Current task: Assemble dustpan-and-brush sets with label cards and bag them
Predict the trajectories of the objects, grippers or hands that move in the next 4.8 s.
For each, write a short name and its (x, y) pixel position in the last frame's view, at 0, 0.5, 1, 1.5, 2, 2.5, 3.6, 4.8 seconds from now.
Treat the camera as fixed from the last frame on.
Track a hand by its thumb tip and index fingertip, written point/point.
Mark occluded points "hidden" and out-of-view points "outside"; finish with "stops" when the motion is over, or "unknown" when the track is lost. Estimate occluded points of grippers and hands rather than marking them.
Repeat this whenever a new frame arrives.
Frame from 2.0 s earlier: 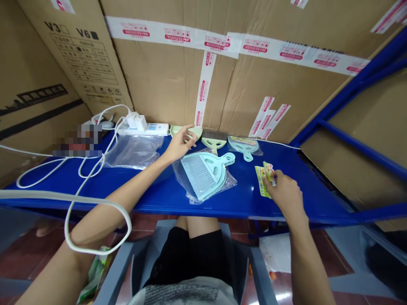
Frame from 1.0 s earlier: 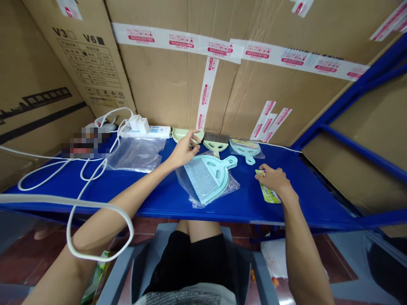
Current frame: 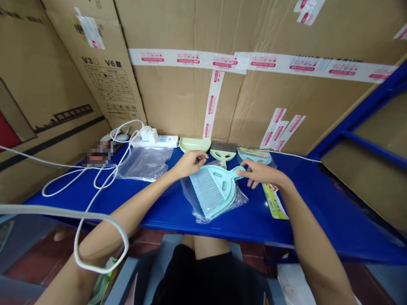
clear plastic bag: (213, 195) (211, 195) (209, 188) (218, 164) (216, 157) (214, 157) (234, 152) (267, 109)
light blue hand brush: (216, 187) (215, 187) (214, 179) (219, 162) (216, 159) (220, 165) (230, 168) (230, 169)
light blue dustpan: (224, 190) (224, 189) (221, 178) (221, 156) (218, 154) (222, 160) (229, 162) (230, 164)
left hand: (204, 159)/(208, 159) (209, 166)/(211, 157) (209, 157)/(205, 152) (203, 144)/(199, 142) (197, 138)/(193, 140) (197, 137)/(191, 139) (212, 182)/(217, 151) (214, 179)/(219, 158)
right hand: (231, 171)/(236, 169) (238, 192)/(229, 164) (235, 175)/(237, 170) (236, 153)/(237, 155) (237, 146)/(238, 147) (215, 155)/(213, 132) (233, 146)/(233, 135) (293, 113)/(299, 107)

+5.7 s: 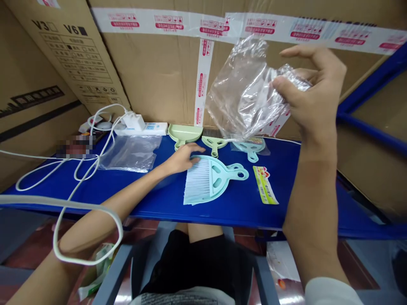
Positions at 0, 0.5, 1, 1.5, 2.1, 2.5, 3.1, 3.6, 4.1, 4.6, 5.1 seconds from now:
clear plastic bag: (249, 91) (190, 110) (183, 127) (183, 129) (178, 128) (128, 150) (128, 154) (131, 156) (134, 152) (130, 151) (130, 151)
light blue hand brush: (211, 178) (200, 181) (200, 181) (200, 181) (200, 181) (200, 181) (200, 181) (200, 181) (200, 181) (200, 181) (203, 179)
light blue dustpan: (219, 180) (208, 180) (208, 180) (208, 180) (208, 180) (208, 180) (208, 180) (208, 180) (208, 180) (208, 180) (213, 181)
left hand: (202, 161)/(207, 151) (179, 122)/(181, 121) (175, 130)/(172, 121) (174, 122)/(169, 120) (169, 121)/(162, 116) (127, 143)/(124, 128) (130, 152)/(124, 139) (121, 151)/(120, 145) (122, 145)/(119, 140) (114, 135)/(117, 131) (166, 108)/(174, 109)
right hand: (269, 84)/(277, 57) (213, 108)/(211, 108) (198, 136)/(189, 117) (196, 138)/(193, 113) (193, 144)/(190, 109) (142, 161)/(138, 136) (130, 154)/(134, 142) (123, 168)/(125, 152) (124, 174)/(125, 155) (163, 145)/(160, 143) (223, 192)/(218, 187)

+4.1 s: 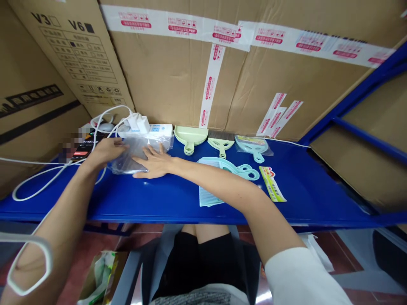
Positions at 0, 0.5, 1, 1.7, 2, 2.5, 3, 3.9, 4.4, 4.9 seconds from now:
light blue hand brush: (218, 187) (218, 187) (222, 181) (187, 134) (194, 110) (216, 138) (232, 146) stops
light blue dustpan: (226, 166) (226, 166) (228, 180) (190, 140) (193, 136) (193, 134) (199, 138) stops
light blue hand brush: hidden hidden (223, 189) (223, 189) (223, 189) (223, 189) (226, 182) (228, 116) (230, 103) (238, 110)
light blue dustpan: hidden hidden (229, 178) (229, 178) (229, 178) (229, 178) (228, 179) (209, 115) (212, 108) (202, 128)
left hand: (128, 147)/(123, 142) (122, 137)/(123, 133) (183, 111)/(190, 112) (174, 127)/(179, 127) (179, 131)/(184, 129) (198, 155)/(198, 140) (194, 151)/(197, 139) (196, 133)/(196, 126) (217, 142)/(219, 137) (183, 135)/(188, 125)
right hand: (134, 177)/(132, 158) (179, 147)/(173, 146) (238, 192)/(232, 188) (182, 138)/(186, 134) (195, 120)/(198, 124) (217, 141)/(217, 137) (224, 175)/(216, 167) (219, 144)/(222, 125) (198, 133)/(210, 118) (225, 133)/(230, 120)

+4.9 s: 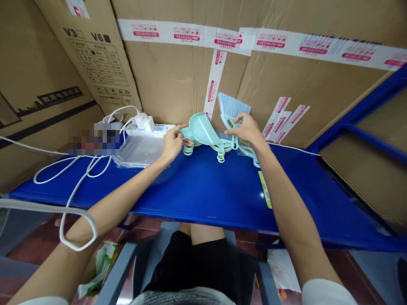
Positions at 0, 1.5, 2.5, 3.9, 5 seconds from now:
light blue hand brush: (232, 113) (222, 139) stops
light blue dustpan: (202, 130) (194, 135) stops
light blue hand brush: (248, 151) (248, 151) (248, 151) (248, 151) (271, 140)
light blue dustpan: (251, 153) (251, 153) (251, 153) (251, 153) (279, 146)
clear plastic bag: (245, 150) (245, 150) (245, 150) (245, 150) (267, 143)
left hand: (182, 135)/(188, 127) (192, 142)/(191, 143) (191, 151)/(189, 146) (194, 152)/(189, 146) (202, 146)/(206, 137)
right hand: (223, 136)/(229, 124) (217, 160)/(217, 142) (221, 159)/(220, 164) (244, 141)/(252, 139) (291, 131)/(287, 130)

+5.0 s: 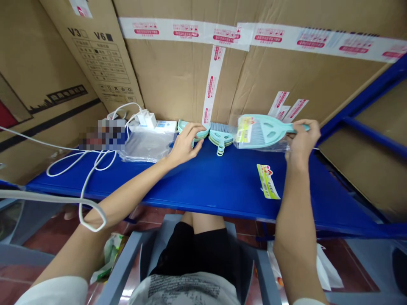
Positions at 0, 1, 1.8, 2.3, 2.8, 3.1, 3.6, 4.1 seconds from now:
light blue hand brush: (266, 131) (223, 138) (214, 132) (119, 78) (111, 76) (120, 80) (127, 86) hidden
light blue dustpan: (272, 136) (231, 140) (221, 134) (112, 65) (103, 65) (112, 69) (120, 73) hidden
clear plastic bag: (262, 134) (219, 138) (223, 137) (215, 135) (151, 136) (146, 143) (150, 150) (147, 146)
yellow-green label card: (245, 130) (206, 137) (197, 127) (102, 84) (98, 85) (104, 87) (112, 89) hidden
left hand: (202, 140)/(207, 131) (205, 137)/(196, 129) (194, 126)/(192, 121) (109, 90)/(112, 86) (105, 90)/(110, 94) (111, 91)/(117, 91) (118, 91)/(123, 92) unknown
right hand: (289, 124)/(284, 123) (245, 130)/(251, 128) (248, 126)/(245, 132) (237, 120)/(237, 123) (171, 126)/(169, 118) (155, 132)/(155, 131) (130, 163)/(131, 149) (153, 138)/(155, 139)

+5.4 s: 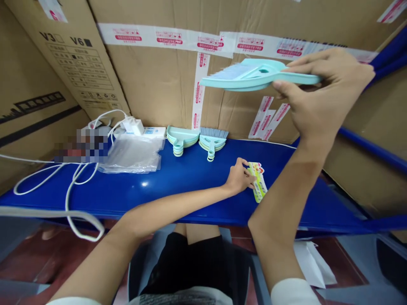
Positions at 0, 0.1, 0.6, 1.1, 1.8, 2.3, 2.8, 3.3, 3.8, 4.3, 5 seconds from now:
light blue hand brush: (249, 72) (248, 73) (249, 77) (245, 83) (180, 134) (179, 134) (178, 131) (210, 129) (210, 139) stops
light blue dustpan: (249, 83) (248, 83) (248, 87) (243, 92) (182, 137) (168, 137) stops
yellow-green label card: (258, 180) (260, 182) (257, 183) (256, 184) (252, 182) (252, 182) (252, 182) (252, 182) (252, 182) (252, 182) (246, 189)
left hand: (257, 179)/(248, 167) (258, 181)/(249, 169) (255, 181)/(250, 173) (251, 183)/(257, 174) (137, 85)/(124, 81) (130, 77)/(114, 68) (139, 79)/(125, 71) (147, 80)/(137, 76) (149, 74)/(149, 78) (168, 114)/(171, 123) (185, 155)/(190, 161)
right hand: (271, 78)/(279, 71) (272, 77)/(277, 73) (277, 77)/(275, 76) (267, 81)/(266, 83) (184, 129)/(179, 130) (171, 136)/(179, 135) (171, 136)/(176, 135) (205, 122)/(209, 124) (209, 142)/(208, 141) (236, 148)/(244, 146) (237, 168)/(242, 163)

